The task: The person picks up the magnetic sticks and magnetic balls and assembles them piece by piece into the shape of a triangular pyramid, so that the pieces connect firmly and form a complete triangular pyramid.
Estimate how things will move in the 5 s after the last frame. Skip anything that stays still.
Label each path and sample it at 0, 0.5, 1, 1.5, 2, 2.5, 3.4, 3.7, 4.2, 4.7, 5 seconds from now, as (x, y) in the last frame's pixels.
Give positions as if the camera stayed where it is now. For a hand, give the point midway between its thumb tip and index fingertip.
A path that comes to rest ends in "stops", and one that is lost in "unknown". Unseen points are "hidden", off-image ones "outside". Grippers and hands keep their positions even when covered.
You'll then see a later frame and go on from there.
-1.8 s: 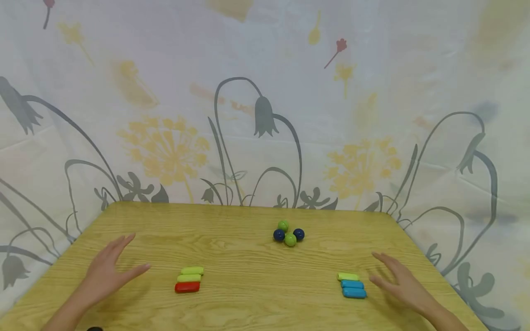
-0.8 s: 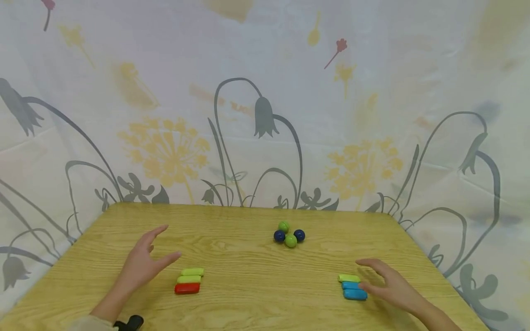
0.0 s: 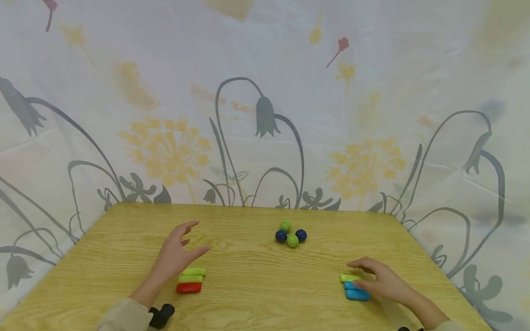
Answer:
dark blue magnetic ball: (281, 236) (281, 236) (281, 236) (281, 236) (281, 236) (281, 236) (280, 238) (279, 243) (279, 254) (273, 264) (273, 271)
yellow-green magnetic stick: (350, 278) (350, 278) (350, 277) (350, 277) (352, 275) (353, 274) (343, 266) (335, 267) (322, 268) (309, 274) (300, 276)
left hand: (209, 233) (227, 233) (242, 231) (258, 229) (267, 227) (281, 233) (285, 237) (284, 242) (283, 253) (278, 263) (278, 269)
right hand: (351, 271) (347, 274) (348, 275) (349, 276) (349, 276) (350, 274) (343, 267) (334, 269) (321, 269) (309, 275) (300, 277)

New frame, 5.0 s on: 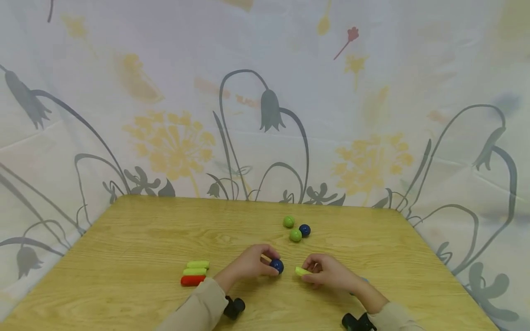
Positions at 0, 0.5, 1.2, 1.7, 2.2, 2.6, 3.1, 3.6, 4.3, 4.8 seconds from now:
dark blue magnetic ball: (277, 267) (271, 274) stops
yellow-green magnetic stick: (304, 272) (290, 279) stops
yellow-green magnetic stick: (198, 265) (198, 265) (198, 265) (198, 265) (198, 265) (198, 265) (198, 263) (197, 250) (222, 260) (240, 273)
left hand: (281, 265) (276, 272) (275, 276) (248, 269) (215, 259) (202, 259) (200, 260) (198, 250) (224, 259) (241, 273)
right hand: (304, 272) (291, 278) stops

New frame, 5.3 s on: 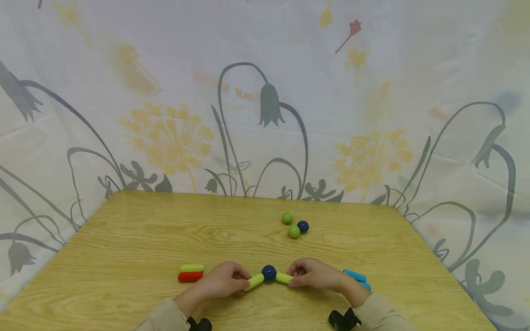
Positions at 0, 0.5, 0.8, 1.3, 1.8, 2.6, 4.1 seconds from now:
dark blue magnetic ball: (269, 273) (269, 273) (269, 274) (265, 280) (260, 283) stops
yellow-green magnetic stick: (254, 281) (264, 292) (269, 294) (273, 300) stops
green magnetic ball: (294, 232) (294, 232) (294, 232) (294, 232) (294, 232) (294, 232) (291, 263)
left hand: (252, 282) (265, 292) (268, 293) (272, 278) (268, 284) stops
right hand: (290, 278) (289, 278) (290, 278) (287, 277) (288, 260) (295, 233) (290, 263)

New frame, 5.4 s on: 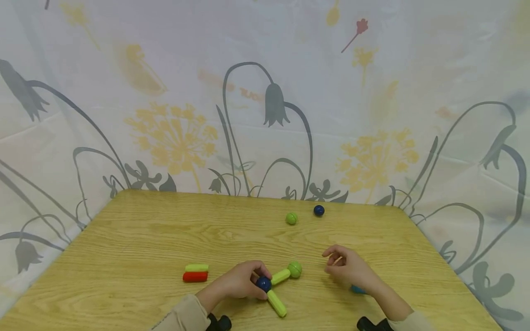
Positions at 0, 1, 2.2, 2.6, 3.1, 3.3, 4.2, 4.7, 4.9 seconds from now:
light blue magnetic stick: hidden (358, 277) (347, 267) (335, 270) (321, 272) (314, 274) (303, 282) stops
right hand: (325, 261) (360, 270) (351, 265) (339, 268) (325, 271) (318, 272) (308, 262) (317, 227) (319, 220)

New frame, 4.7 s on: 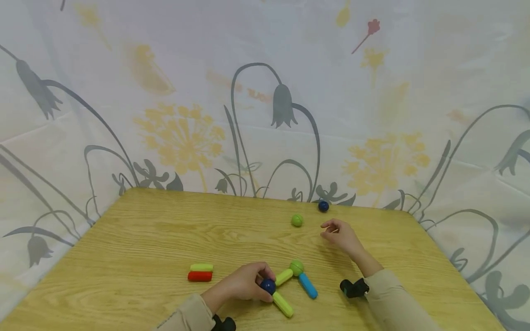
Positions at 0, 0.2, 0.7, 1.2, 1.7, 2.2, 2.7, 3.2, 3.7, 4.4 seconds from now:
light blue magnetic stick: (308, 285) (308, 285) (308, 285) (308, 285) (308, 285) (308, 285) (307, 291) (311, 302) (309, 297) (302, 296)
dark blue magnetic ball: (323, 207) (323, 207) (323, 207) (323, 218) (324, 229) (320, 261) (312, 289) (309, 317) (304, 312) (300, 313)
left hand: (275, 288) (275, 288) (274, 288) (275, 288) (275, 289) (276, 288) (279, 292) (281, 303) (283, 298) (283, 295)
right hand: (323, 230) (325, 223) (325, 211) unknown

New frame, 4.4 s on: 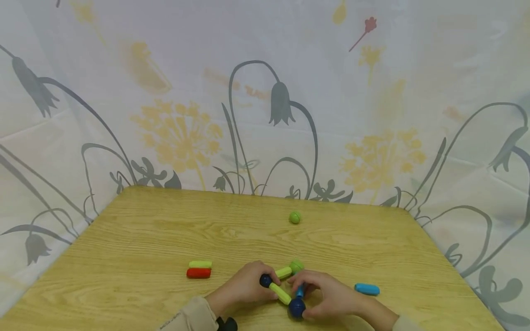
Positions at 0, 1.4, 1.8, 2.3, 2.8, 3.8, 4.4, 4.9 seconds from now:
dark blue magnetic ball: (266, 280) (262, 290) stops
yellow-green magnetic stick: (283, 272) (271, 273) stops
green magnetic ball: (296, 268) (279, 260) stops
light blue magnetic stick: (300, 291) (288, 275) stops
dark blue magnetic ball: (297, 308) (300, 294) stops
light blue magnetic stick: (367, 289) (367, 289) (367, 289) (368, 290) (357, 295) (314, 286) (300, 281) (297, 279)
left hand: (281, 291) (271, 292) (271, 292) (270, 293) (270, 292) (236, 277) (212, 261) (208, 259)
right hand: (300, 300) (323, 283) (342, 285) (359, 289) (349, 290) (312, 279) (299, 274) (294, 280)

